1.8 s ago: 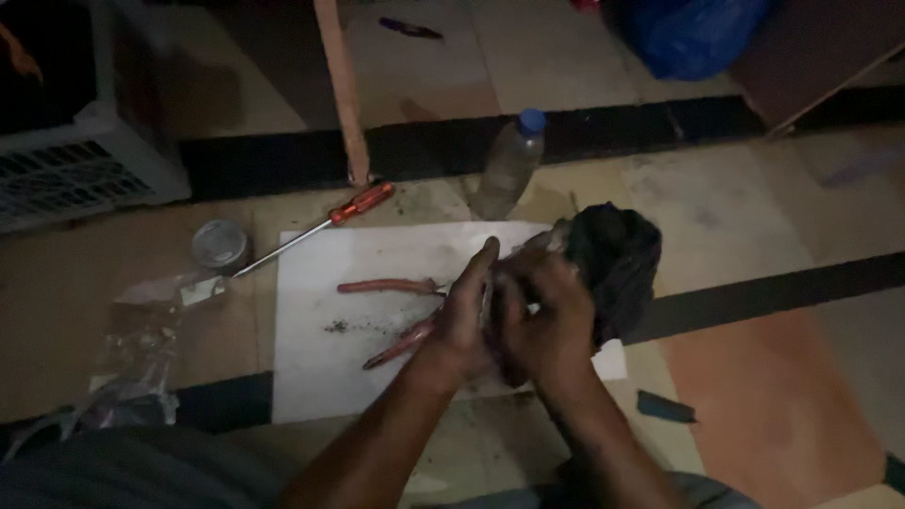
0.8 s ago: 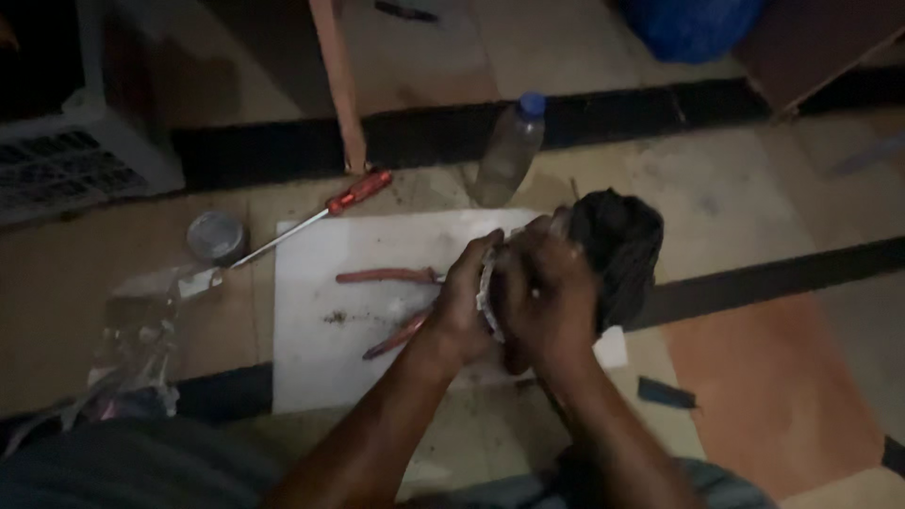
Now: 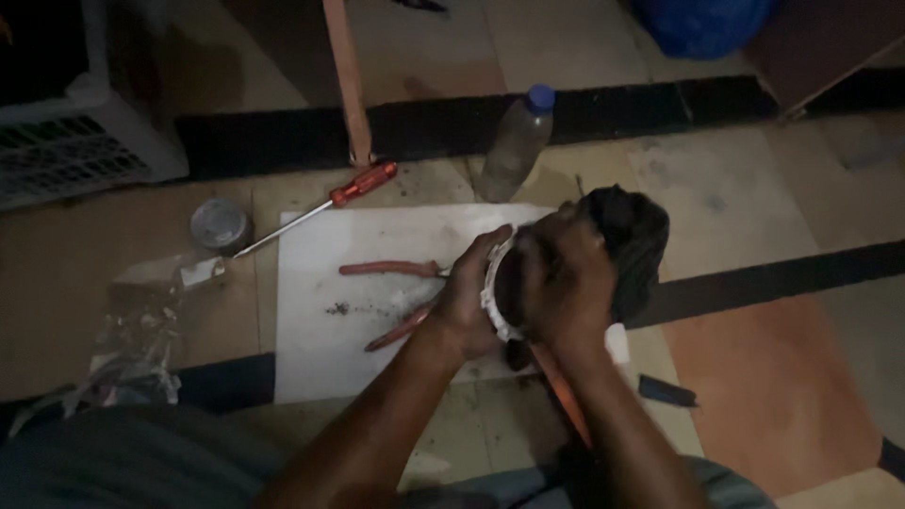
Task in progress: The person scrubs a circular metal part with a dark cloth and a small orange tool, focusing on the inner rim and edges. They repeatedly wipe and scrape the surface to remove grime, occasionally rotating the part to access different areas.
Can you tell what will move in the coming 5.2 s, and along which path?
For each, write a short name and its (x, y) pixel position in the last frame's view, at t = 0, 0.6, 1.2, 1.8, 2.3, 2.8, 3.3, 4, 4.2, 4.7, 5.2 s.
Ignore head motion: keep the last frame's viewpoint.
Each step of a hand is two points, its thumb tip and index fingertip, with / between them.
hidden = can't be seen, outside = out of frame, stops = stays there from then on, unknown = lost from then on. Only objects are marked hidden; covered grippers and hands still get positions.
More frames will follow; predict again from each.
notched metal clutch ring: (523, 286) (525, 272) (515, 248) (509, 258) (524, 265) (386, 189) (458, 215) (521, 259) stops
orange hacksaw blade: (549, 370) (549, 370) (549, 370) (549, 370) (549, 370) (549, 370) (563, 345) (588, 302) (578, 303) (588, 309) (588, 307)
small dark sandpaper strip: hidden (500, 305) (486, 290) (486, 297) (484, 302) (484, 305) (453, 351) stops
left hand: (498, 236)/(545, 244) (476, 208)/(551, 213) (450, 223)/(526, 198) (472, 222)/(521, 206) (479, 221)/(527, 218) (315, 164)/(381, 128) (368, 158)/(459, 133) (470, 203)/(534, 204) (473, 209)/(529, 216) (468, 208)/(536, 217) (465, 204)/(537, 213)
right hand: (525, 251)/(529, 242) (519, 268)/(524, 253) (485, 294)/(492, 275) (480, 298)/(487, 286) (487, 273)/(496, 269) (467, 306)/(471, 294) (492, 297)/(502, 284) (496, 261)/(495, 235) (492, 254)/(492, 225) (514, 265)/(508, 228) (512, 263)/(500, 232)

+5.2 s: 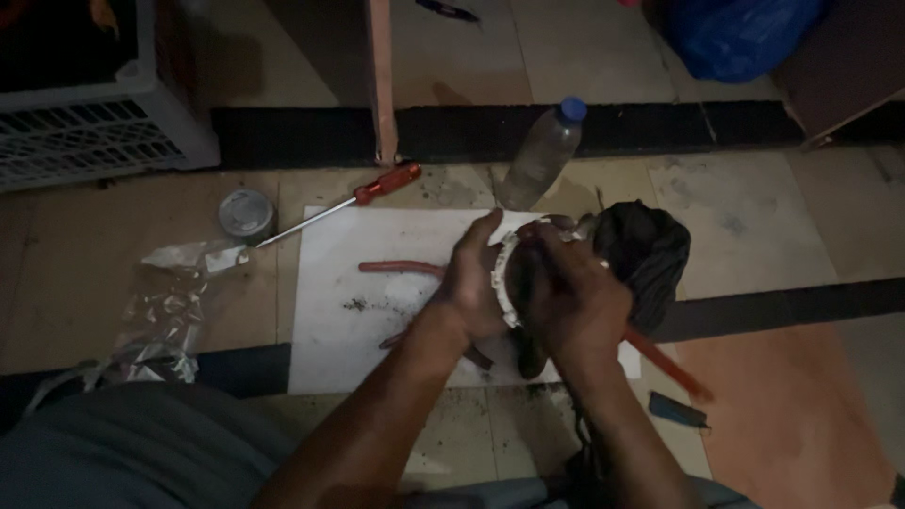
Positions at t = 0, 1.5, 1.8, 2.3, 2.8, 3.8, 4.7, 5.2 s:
left hand: (491, 209)/(562, 222) (493, 211)/(543, 243) (499, 201)/(562, 231) (493, 206)/(547, 236) (490, 207)/(547, 239) (485, 207)/(547, 239) (505, 229)/(562, 225) (500, 235)/(549, 232)
right hand: (537, 270)/(527, 238) (528, 279)/(521, 249) (530, 276)/(524, 246) (534, 279)/(527, 249) (537, 277)/(530, 254) (533, 280)/(522, 253) (540, 262)/(549, 235) (538, 256)/(542, 232)

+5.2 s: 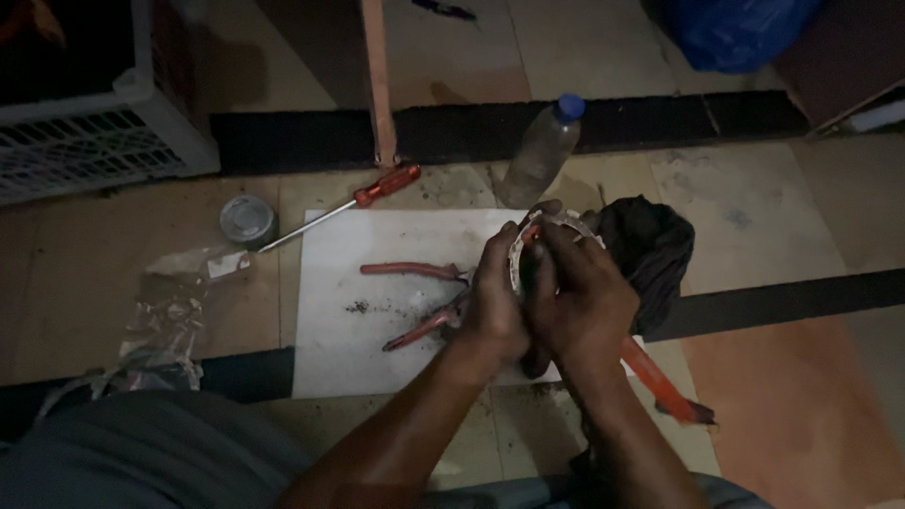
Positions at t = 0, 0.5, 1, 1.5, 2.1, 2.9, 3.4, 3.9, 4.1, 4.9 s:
notched metal clutch ring: (556, 266) (548, 271) (548, 267) (551, 268) (547, 265) (544, 271) (545, 268) (549, 265) (537, 264) (521, 234)
orange hacksaw blade: (611, 328) (601, 332) (592, 333) (599, 325) (591, 326) (585, 340) (590, 341) (597, 337) (588, 339) (597, 383)
left hand: (498, 235)/(547, 232) (498, 229)/(550, 227) (501, 228)/(545, 227) (500, 235)/(542, 230) (498, 225)/(537, 225) (491, 217)/(555, 226) (490, 222)/(551, 226) (496, 221)/(547, 230) (484, 214)/(548, 224) (475, 207)/(530, 195)
right hand: (535, 256)/(539, 232) (520, 268)/(523, 240) (531, 260)/(536, 232) (530, 259)/(533, 234) (527, 257)/(533, 233) (528, 261)/(536, 236) (522, 262)/(529, 234) (525, 262)/(534, 233) (521, 266)/(527, 236) (489, 304)/(494, 276)

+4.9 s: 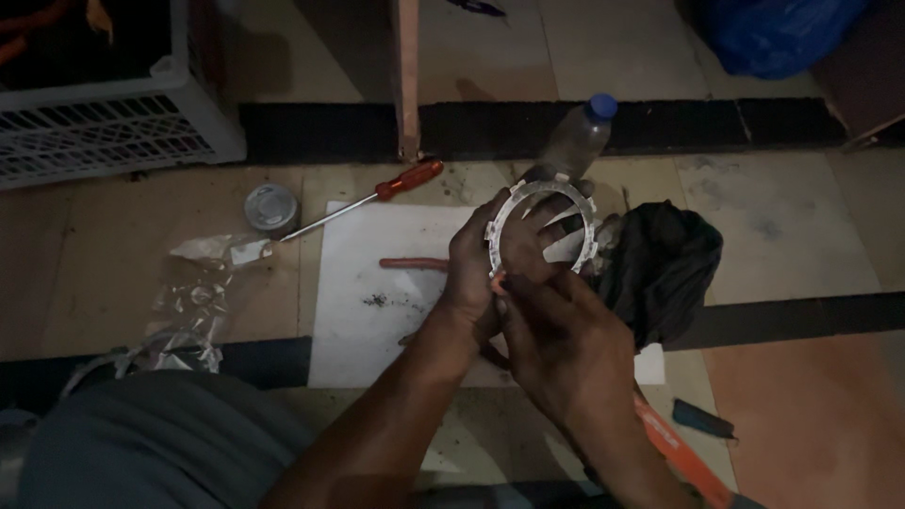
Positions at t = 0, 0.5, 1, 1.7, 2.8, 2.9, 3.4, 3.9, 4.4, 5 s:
notched metal clutch ring: (542, 235) (554, 257) (549, 256) (552, 261) (558, 266) (559, 263) (555, 256) (561, 259) stops
orange hacksaw blade: (615, 387) (603, 372) (594, 370) (602, 364) (627, 324) (624, 339) (618, 344) stops
left hand: (497, 206)/(552, 196) (513, 209)/(563, 206) (510, 209)/(560, 212) (516, 216)/(554, 217) (493, 214)/(561, 203) (492, 212)/(567, 205) (491, 220)/(566, 228) (492, 209)/(575, 211) (491, 217)/(564, 217) (495, 214)/(575, 221)
right hand: (508, 304)/(514, 276) (511, 290)/(517, 261) (509, 296)/(513, 268) (515, 285)/(520, 255) (539, 266)/(540, 232) stops

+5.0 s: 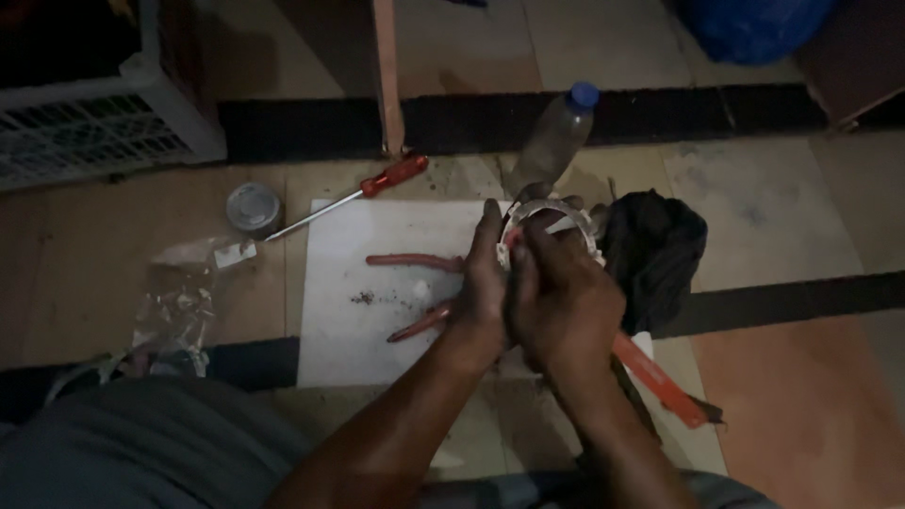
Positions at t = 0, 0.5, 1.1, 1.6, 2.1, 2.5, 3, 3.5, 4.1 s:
notched metal clutch ring: (550, 252) (549, 249) (549, 247) (558, 256) (543, 249) (539, 250) (551, 250) (462, 199) (468, 206)
orange hacksaw blade: (608, 332) (604, 333) (605, 335) (616, 332) (602, 332) (591, 347) (596, 330) (585, 352) (597, 343)
left hand: (483, 205)/(564, 209) (485, 209)/(554, 204) (485, 202)/(556, 195) (484, 204)/(559, 205) (471, 190)/(562, 204) (472, 190)/(562, 202) (473, 183)/(566, 197) (401, 158)/(475, 158) (409, 161)/(487, 145)
right hand: (522, 259)/(524, 225) (520, 260)/(523, 228) (522, 257)/(527, 230) (526, 263)/(528, 232) (515, 269)/(520, 238) (519, 273)/(518, 242) (520, 266)/(520, 239) (498, 281)/(495, 253) (545, 275)/(553, 243)

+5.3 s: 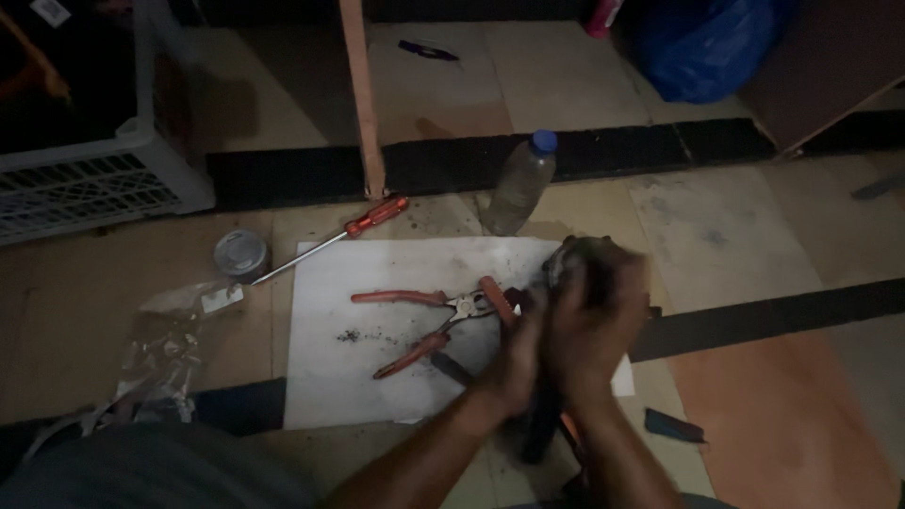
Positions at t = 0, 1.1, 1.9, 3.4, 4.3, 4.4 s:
notched metal clutch ring: (552, 294) (491, 261) (435, 228) (516, 285) stops
small dark sandpaper strip: (454, 369) (454, 369) (458, 370) (492, 337) (502, 317) (496, 326)
left hand: (529, 301)/(565, 284) (438, 232)/(495, 207) (360, 207)/(419, 165) (477, 247)/(537, 247) (491, 249)/(536, 245) (492, 247)/(537, 253)
right hand: (571, 269)/(582, 256) (633, 252)/(658, 236) (464, 370)/(461, 349) (492, 317)/(497, 306) (501, 306)/(502, 293) (505, 309)/(511, 289)

